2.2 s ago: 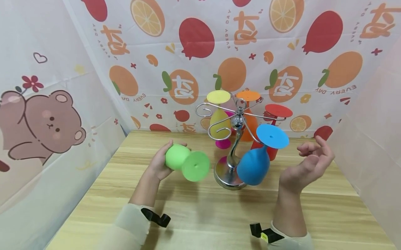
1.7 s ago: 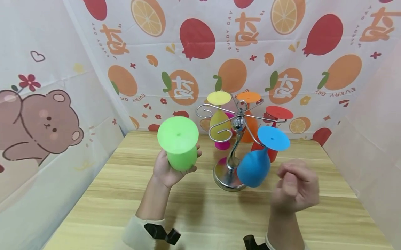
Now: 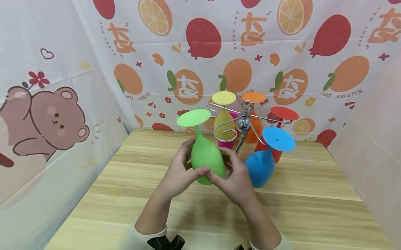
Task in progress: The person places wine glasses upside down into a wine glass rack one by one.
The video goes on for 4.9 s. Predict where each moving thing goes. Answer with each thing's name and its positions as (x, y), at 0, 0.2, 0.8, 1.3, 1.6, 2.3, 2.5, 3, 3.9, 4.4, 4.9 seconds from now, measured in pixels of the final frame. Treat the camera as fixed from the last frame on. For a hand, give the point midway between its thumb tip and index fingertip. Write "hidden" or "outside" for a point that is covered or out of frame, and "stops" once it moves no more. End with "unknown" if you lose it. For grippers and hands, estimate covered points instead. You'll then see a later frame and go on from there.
green plastic wine glass: (205, 152) (204, 152) (204, 148) (200, 143) (197, 142) (198, 142) (198, 141) (209, 134) (206, 133) (207, 135) (208, 136)
left hand: (193, 151) (192, 150) (186, 143) (187, 142) (185, 141) (187, 141) (187, 141) (200, 136) (195, 133) stops
right hand: (202, 160) (201, 160) (200, 160) (204, 158) (245, 159) (274, 136) stops

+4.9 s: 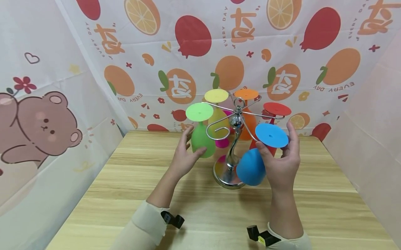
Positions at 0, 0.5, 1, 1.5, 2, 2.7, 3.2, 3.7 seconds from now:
green plastic wine glass: (202, 135) (203, 134) (203, 134) (203, 134) (203, 134) (190, 139) (171, 147) (167, 148)
chrome wine glass rack: (234, 142) (234, 142) (234, 142) (235, 141) (235, 140) (225, 143) (205, 143) (194, 138)
blue plastic wine glass: (255, 160) (255, 160) (255, 160) (255, 160) (255, 158) (249, 161) (230, 155) (220, 142)
left hand: (188, 135) (180, 155) (216, 157) (226, 144) (231, 149) (222, 150) (202, 149) (189, 146)
right hand: (266, 132) (266, 132) (266, 131) (266, 131) (265, 131) (258, 132) (237, 127) (225, 114)

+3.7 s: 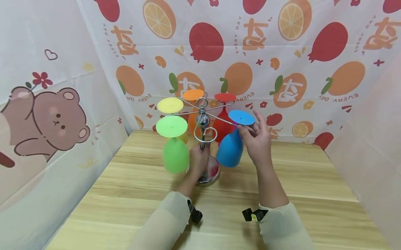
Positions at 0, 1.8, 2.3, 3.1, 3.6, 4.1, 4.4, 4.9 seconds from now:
green plastic wine glass: (175, 149) (183, 140) stops
magenta plastic wine glass: hidden hidden hidden (239, 136) (253, 144) (260, 153) (251, 154) (247, 157)
blue plastic wine glass: (232, 144) (232, 134) stops
left hand: (197, 148) (192, 143) (192, 144) (193, 142) (193, 142) (192, 142) (194, 140) (199, 142)

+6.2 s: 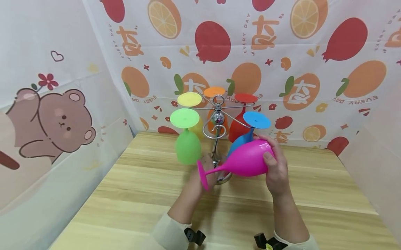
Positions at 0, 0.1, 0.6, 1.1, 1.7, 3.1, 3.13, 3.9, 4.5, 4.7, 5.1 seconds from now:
magenta plastic wine glass: (242, 160) (241, 160) (237, 159) (237, 160) (226, 157) (228, 148) (228, 147) (224, 146) (220, 147) stops
chrome wine glass rack: (217, 140) (217, 139) (219, 127) stops
left hand: (208, 161) (213, 167) (236, 175) (231, 166) (218, 156) (214, 148) (214, 148) (211, 149) (206, 147) (204, 148) (203, 150)
right hand: (249, 145) (248, 144) (248, 144) (246, 148) (234, 158) (224, 153) (224, 153) (220, 153) (219, 154) (217, 155) (216, 156)

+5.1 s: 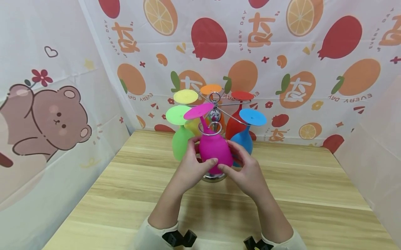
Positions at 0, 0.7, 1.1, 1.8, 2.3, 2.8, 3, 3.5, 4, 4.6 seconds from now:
magenta plastic wine glass: (214, 145) (214, 146) (215, 147) (214, 149) (213, 150) (212, 151) (213, 152) (213, 153) (210, 151) hidden
left hand: (199, 148) (201, 149) (202, 150) (203, 155) (202, 154) (202, 152) stops

